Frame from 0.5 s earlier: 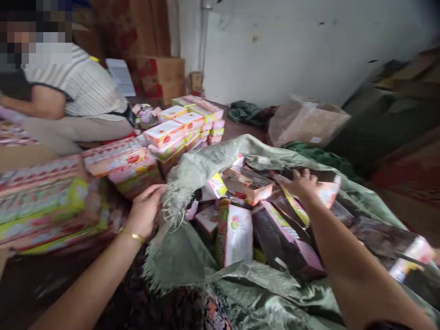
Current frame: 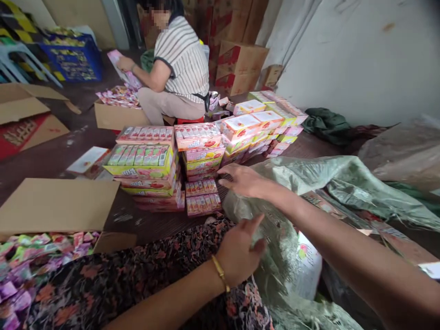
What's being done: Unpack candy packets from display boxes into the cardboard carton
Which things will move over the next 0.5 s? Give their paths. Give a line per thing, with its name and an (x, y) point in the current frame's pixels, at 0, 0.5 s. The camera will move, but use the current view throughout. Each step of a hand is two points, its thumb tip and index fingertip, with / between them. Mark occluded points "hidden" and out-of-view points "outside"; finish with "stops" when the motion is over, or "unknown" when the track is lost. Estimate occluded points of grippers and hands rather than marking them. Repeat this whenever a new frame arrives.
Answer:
left hand: (267, 243)/(265, 217) (130, 211)/(135, 212)
right hand: (219, 180)/(216, 173) (198, 220)/(196, 201)

